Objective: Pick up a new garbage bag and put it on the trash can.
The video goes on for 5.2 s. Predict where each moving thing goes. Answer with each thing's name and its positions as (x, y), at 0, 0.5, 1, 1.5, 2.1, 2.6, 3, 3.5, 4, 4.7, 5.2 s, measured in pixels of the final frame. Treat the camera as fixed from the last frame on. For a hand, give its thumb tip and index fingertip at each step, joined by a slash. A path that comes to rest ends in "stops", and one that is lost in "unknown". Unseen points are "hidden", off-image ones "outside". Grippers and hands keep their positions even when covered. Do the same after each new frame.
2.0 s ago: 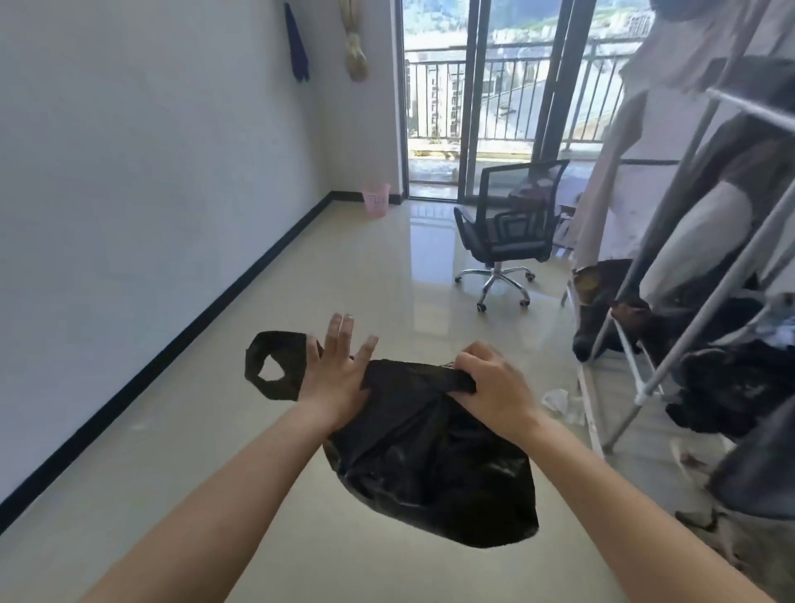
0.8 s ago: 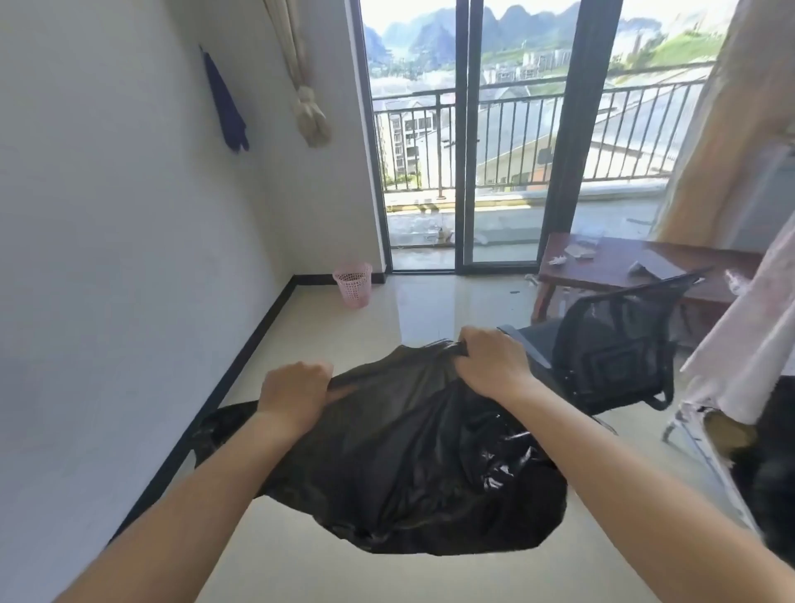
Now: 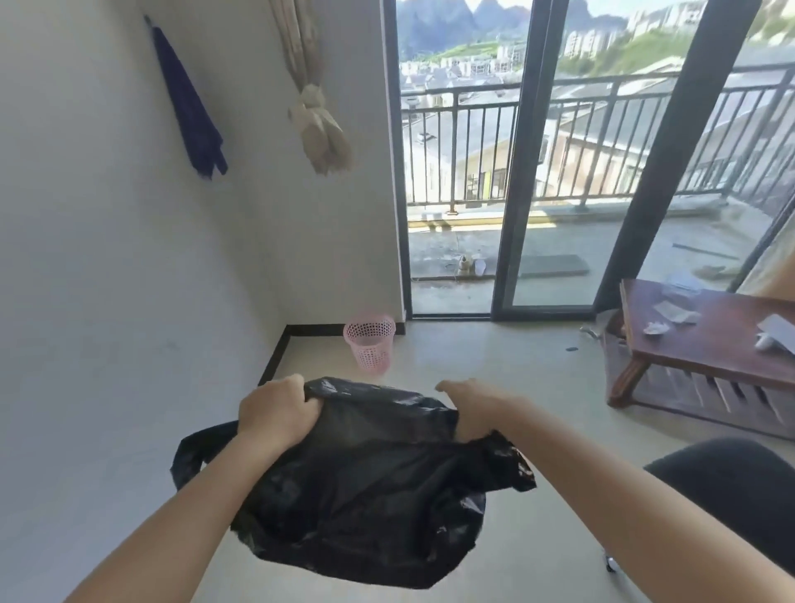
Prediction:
black garbage bag: (366, 479) (376, 310) (357, 251) (356, 252) (370, 312) (367, 338) (371, 326) (366, 301) (369, 334) (374, 320) (376, 333)
left hand: (316, 384)/(299, 400) (346, 275)/(342, 276) (332, 252)/(329, 244) (333, 257)/(336, 258) (364, 312)/(362, 314) (359, 332)/(359, 329) (362, 323)/(365, 319) (353, 300)/(355, 294) (363, 327)/(362, 328) (352, 317)/(348, 316) (364, 330)/(364, 332)
right hand: (458, 435)/(442, 391) (400, 292)/(419, 290) (382, 237)/(390, 240) (385, 246)/(385, 241) (386, 311)/(380, 305) (380, 333)/(373, 330) (383, 319)/(377, 312) (380, 293)/(375, 289) (382, 330)/(381, 333) (398, 304)/(395, 301) (389, 318)/(383, 321)

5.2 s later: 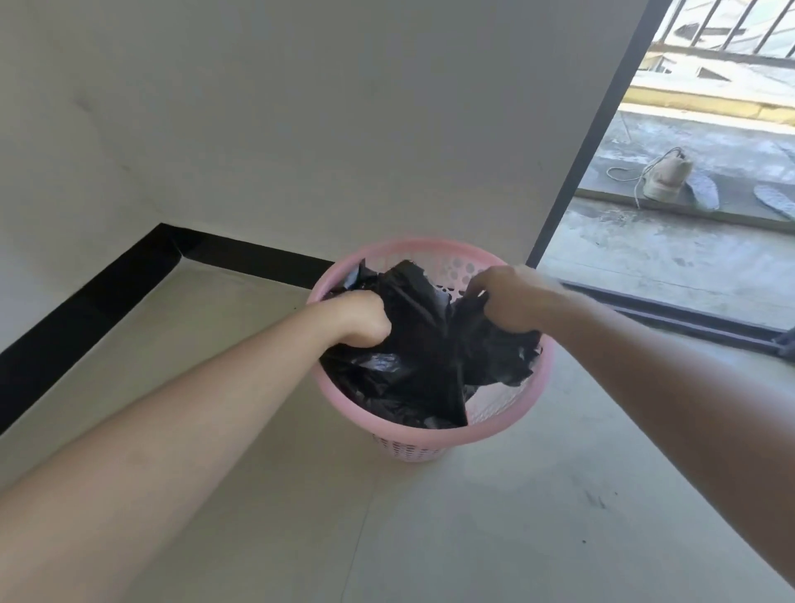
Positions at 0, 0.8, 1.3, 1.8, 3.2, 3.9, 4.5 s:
black garbage bag: (420, 348) (431, 347) (419, 312) (422, 314) (412, 324) (397, 274) (396, 277)
pink perforated trash can: (425, 354) (425, 354) (425, 354) (422, 342) (419, 370) (396, 341) (396, 341)
left hand: (368, 322)/(369, 331) (395, 343)/(396, 349) (392, 283)/(368, 270) (369, 227)/(354, 251) (331, 263)/(336, 264) (322, 215)/(297, 195) (277, 316)/(285, 311)
right hand: (495, 297)/(461, 300) (487, 265)/(469, 271) (513, 241)/(514, 257) (491, 237)/(497, 257) (494, 262)/(495, 278) (457, 242)/(497, 194) (487, 312)/(455, 289)

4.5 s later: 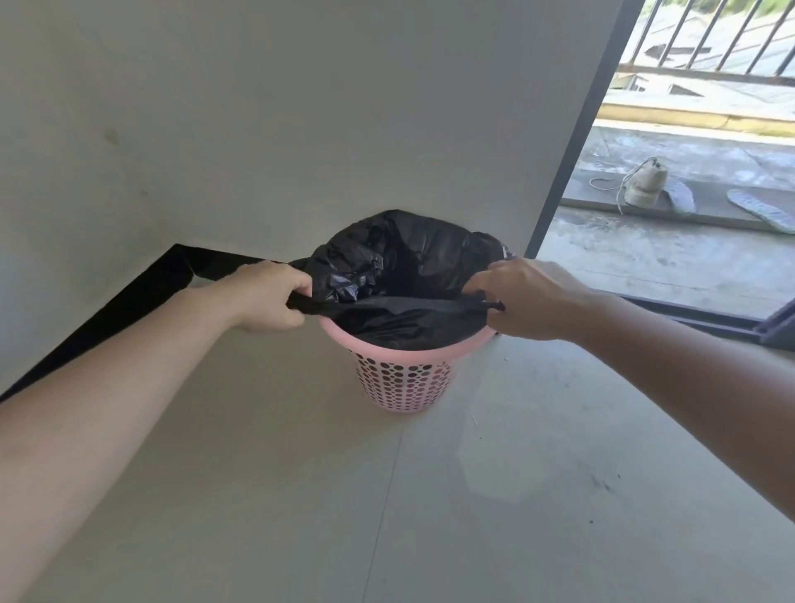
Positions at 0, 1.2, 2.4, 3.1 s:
black garbage bag: (404, 280) (411, 294) (408, 295) (313, 275)
pink perforated trash can: (404, 336) (404, 336) (404, 336) (319, 321)
left hand: (297, 318)/(305, 313) (304, 316)/(308, 321) (367, 298)/(366, 293) (233, 264)/(233, 244)
right hand: (488, 305)/(458, 287) (508, 328)/(512, 333) (442, 268)/(428, 257) (368, 261)/(392, 256)

